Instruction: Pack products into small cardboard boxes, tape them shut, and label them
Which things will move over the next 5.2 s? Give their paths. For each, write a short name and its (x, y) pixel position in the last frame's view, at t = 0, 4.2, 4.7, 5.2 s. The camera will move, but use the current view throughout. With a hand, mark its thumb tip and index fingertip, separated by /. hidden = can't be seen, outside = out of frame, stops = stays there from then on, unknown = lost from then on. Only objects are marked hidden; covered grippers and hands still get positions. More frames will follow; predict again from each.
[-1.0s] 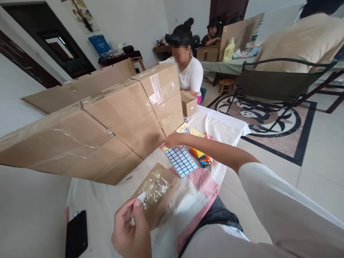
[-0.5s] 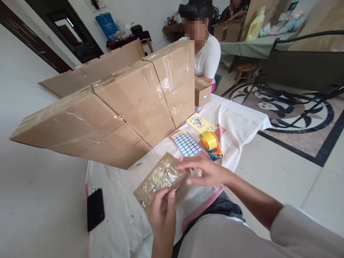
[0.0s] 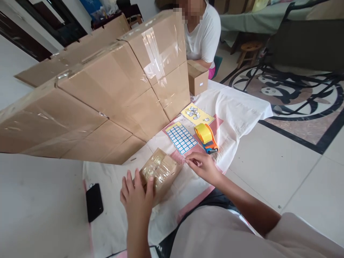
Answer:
purple tissue pack: hidden hidden (96, 132) (89, 141)
left hand: (150, 177)/(139, 170) (88, 146)/(84, 143) (89, 150)/(84, 146) (86, 151)/(84, 147)
right hand: (186, 161)/(185, 163) (92, 141)/(99, 137) (98, 140)/(98, 134) unknown

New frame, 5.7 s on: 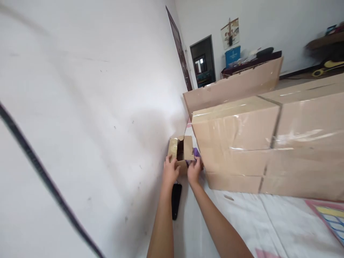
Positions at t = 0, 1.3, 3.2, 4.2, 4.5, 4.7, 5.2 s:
small cardboard box with printed stripes: (181, 153) outside outside outside outside outside outside
purple tissue pack: (196, 154) outside outside outside hidden outside outside
left hand: (179, 166)/(179, 162) outside/(208, 241) outside outside outside outside outside
right hand: (194, 159)/(191, 156) outside/(330, 256) outside outside unknown

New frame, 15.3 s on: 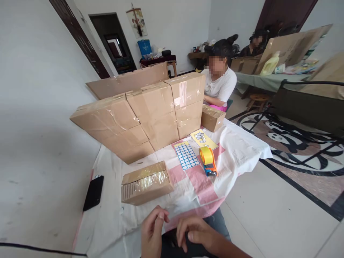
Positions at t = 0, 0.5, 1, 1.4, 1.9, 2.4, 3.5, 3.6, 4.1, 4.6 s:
sheet of blue-bordered labels: (186, 155) (186, 155) (188, 155) (186, 152) (192, 180) (196, 193) (178, 161) stops
left hand: (163, 210)/(168, 219) (187, 192)/(194, 203) (182, 150)/(180, 150) (183, 150)/(184, 153) (178, 180)/(177, 173) (191, 196)/(187, 176) (152, 208)/(151, 202) (156, 208)/(153, 200) (159, 214)/(156, 213) (154, 207)/(149, 207)
right hand: (187, 239)/(178, 245) (183, 237)/(185, 238) (223, 195)/(219, 201) (216, 188)/(213, 193) (205, 173)/(201, 169) (193, 195)/(188, 197) (181, 150)/(180, 147) (178, 170)/(175, 169) (191, 205)/(190, 209) (186, 214)/(184, 218)

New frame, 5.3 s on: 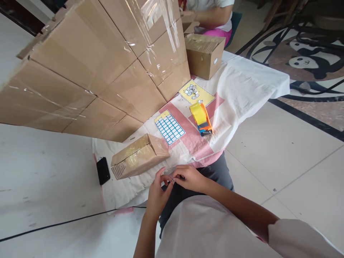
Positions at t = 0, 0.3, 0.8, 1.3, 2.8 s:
small blue-bordered label sticker: (170, 180) (167, 148) (161, 144) stops
left hand: (172, 182)/(165, 169) (128, 180)/(120, 179) (119, 176)/(110, 176) (119, 173)/(115, 171) (120, 173)/(116, 170)
right hand: (175, 180)/(173, 182) (167, 148)/(169, 150) (159, 146)/(165, 147) (157, 148)/(162, 147) (166, 153)/(157, 144)

